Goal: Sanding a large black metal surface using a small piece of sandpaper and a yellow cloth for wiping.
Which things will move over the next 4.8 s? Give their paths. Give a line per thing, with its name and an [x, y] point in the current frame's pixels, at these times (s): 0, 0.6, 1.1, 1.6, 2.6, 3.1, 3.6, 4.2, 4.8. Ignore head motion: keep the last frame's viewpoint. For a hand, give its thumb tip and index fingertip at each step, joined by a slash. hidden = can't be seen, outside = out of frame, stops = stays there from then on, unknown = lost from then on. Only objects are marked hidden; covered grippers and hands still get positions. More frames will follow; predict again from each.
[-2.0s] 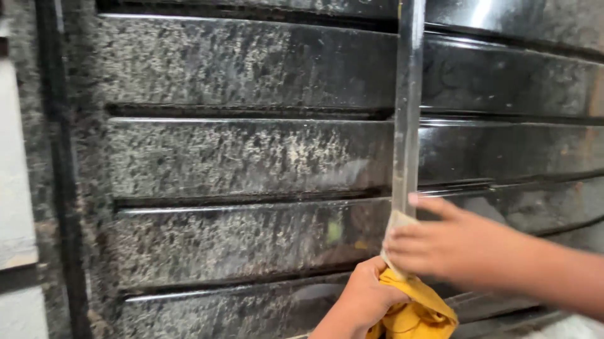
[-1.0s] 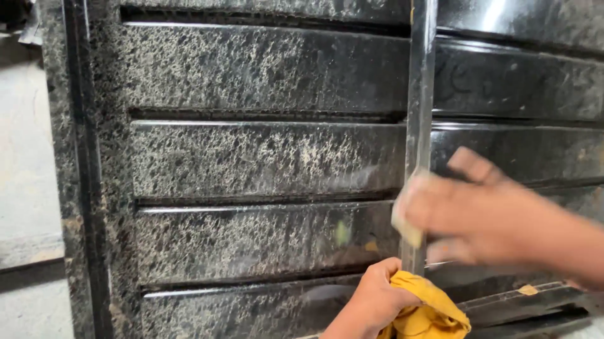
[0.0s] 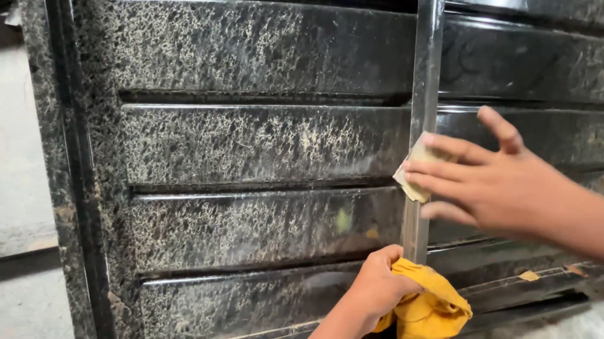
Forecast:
small folded sandpaper: [419, 169] [431, 191] [428, 191] [419, 208] [418, 225] [428, 194] [482, 238] [453, 237] [463, 238]
right hand: [425, 234]/[404, 193] [447, 245]/[417, 204] [441, 246]/[413, 203] [464, 237]/[408, 217] [458, 255]/[408, 239] [452, 237]/[415, 212] [496, 246]/[500, 225] [465, 247]/[465, 222] [484, 242]/[474, 221]

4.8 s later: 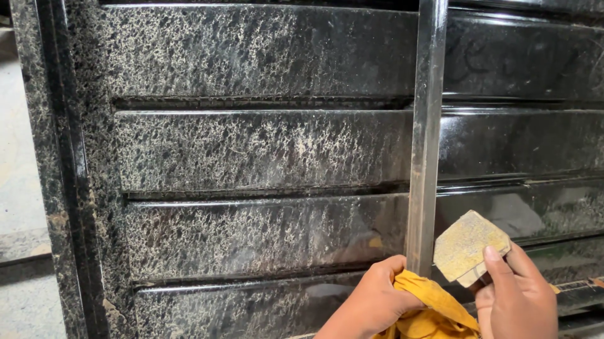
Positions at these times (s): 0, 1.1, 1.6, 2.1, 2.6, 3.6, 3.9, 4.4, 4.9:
small folded sandpaper: [469, 247] [424, 231] [419, 217] [432, 232] [420, 224] [431, 237] [437, 174] [438, 175] [432, 205]
yellow cloth: [434, 311] [420, 310] [431, 311] [430, 309] [404, 311] [409, 316] [427, 317] [427, 309] [417, 309]
right hand: [491, 251]/[481, 229] [428, 261]/[431, 231] [428, 218]/[437, 196] [454, 241]/[466, 210] [411, 253]/[412, 230] [427, 265]/[426, 243] [434, 212]/[433, 191] [437, 216]/[437, 196] [433, 239]/[430, 219]

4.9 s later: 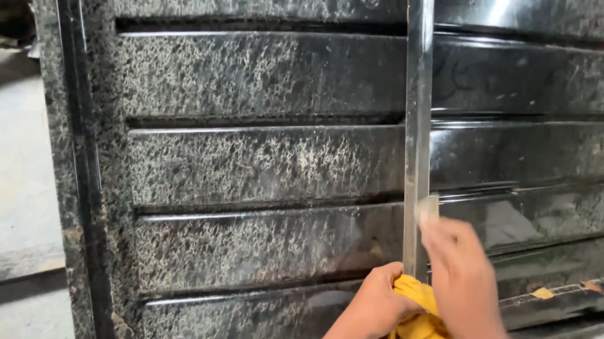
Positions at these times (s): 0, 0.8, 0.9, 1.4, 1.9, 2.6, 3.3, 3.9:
small folded sandpaper: [428, 210] [431, 193] [395, 211] [400, 211] [403, 243] [405, 234] [414, 174] [418, 196]
yellow cloth: [417, 311] [438, 313] [440, 315] [438, 313] [440, 318] [435, 315] [438, 316] [443, 320]
left hand: [427, 305]/[423, 287] [429, 305]/[423, 291] [431, 307]/[427, 290] [429, 305]/[425, 289] [431, 308]/[426, 293] [429, 307]/[427, 293] [430, 307]/[430, 297] [431, 308]/[430, 299]
right hand: [430, 242]/[426, 223] [423, 236]/[419, 209] [413, 245]/[403, 221] [439, 258]/[417, 237] [434, 250]/[409, 239] [449, 260]/[413, 251] [449, 222]/[413, 215] [457, 243]/[421, 228]

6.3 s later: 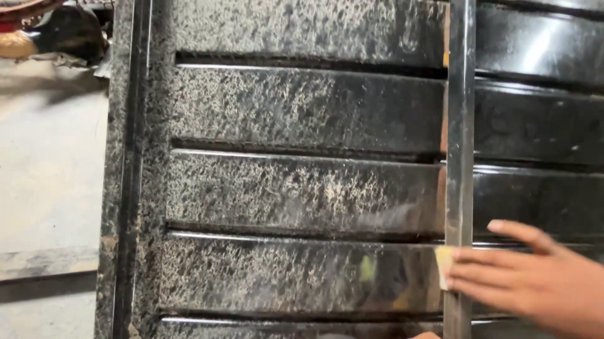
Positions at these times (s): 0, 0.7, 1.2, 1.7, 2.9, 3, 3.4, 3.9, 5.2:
small folded sandpaper: [445, 266] [459, 251] [472, 225] [468, 191] [456, 216] [455, 200] [439, 215] [451, 210] [461, 168]
yellow cloth: hidden hidden outside outside outside [461, 336] outside [431, 312] outside
long square metal bar: hidden hidden [458, 169] [477, 150] [453, 148] [455, 145] [457, 145] [451, 141] [456, 156]
right hand: [499, 282]/[450, 269] [442, 289]/[474, 244] [441, 262]/[482, 221] [430, 226]/[480, 182] [437, 244]/[471, 205] [431, 228]/[471, 186] [404, 262]/[424, 212] [433, 238]/[464, 200] [427, 203]/[471, 163]

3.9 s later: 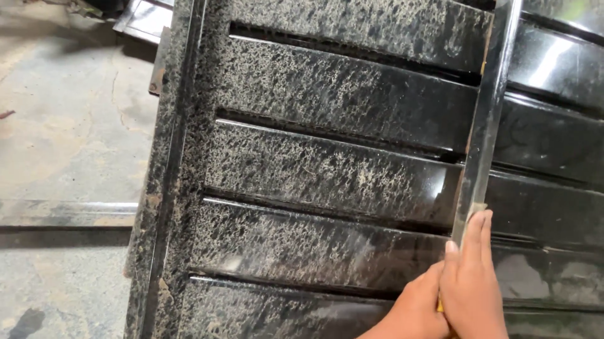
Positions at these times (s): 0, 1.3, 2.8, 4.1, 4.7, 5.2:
small folded sandpaper: [475, 215] [487, 177] [484, 178] [512, 229] [480, 239] [447, 242]
yellow cloth: [441, 306] outside outside outside [485, 336] [462, 327]
long square metal bar: [480, 151] [481, 165] [480, 164] [503, 173] [504, 178] [480, 175]
left hand: [448, 309]/[453, 264] [452, 315]/[455, 278] [449, 313]/[447, 282] [480, 338]/[477, 336] outside/[490, 336] outside/[481, 331]
right hand: [455, 238]/[487, 207] [450, 206]/[497, 173] [446, 213]/[495, 178] [456, 270]/[522, 231] [472, 281]/[499, 234] [452, 249]/[448, 253]

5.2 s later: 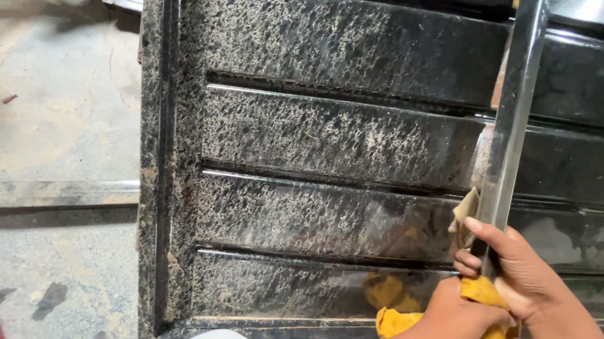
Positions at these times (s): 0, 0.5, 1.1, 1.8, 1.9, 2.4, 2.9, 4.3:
small folded sandpaper: [466, 215] [455, 217] [455, 211] [514, 202] [496, 196] [494, 192] [521, 125] [503, 127]
yellow cloth: [479, 303] [475, 328] [470, 336] [468, 328] [455, 338] outside outside [467, 327]
long square metal bar: [509, 137] [507, 151] [504, 144] [503, 139] [502, 136] [502, 148] [517, 146] [499, 133]
left hand: [508, 320]/[501, 307] [494, 335]/[495, 326] [487, 315]/[489, 304] [488, 311]/[488, 299] [483, 294]/[489, 290] [485, 298]/[493, 291] [514, 325]/[516, 310] [480, 304]/[480, 294]
right hand: [472, 222]/[466, 226] [456, 226]/[464, 230] [469, 214]/[460, 220] [513, 223]/[527, 198] [474, 228]/[501, 195] [458, 224]/[489, 187] [489, 165]/[507, 126] [480, 156]/[500, 117]

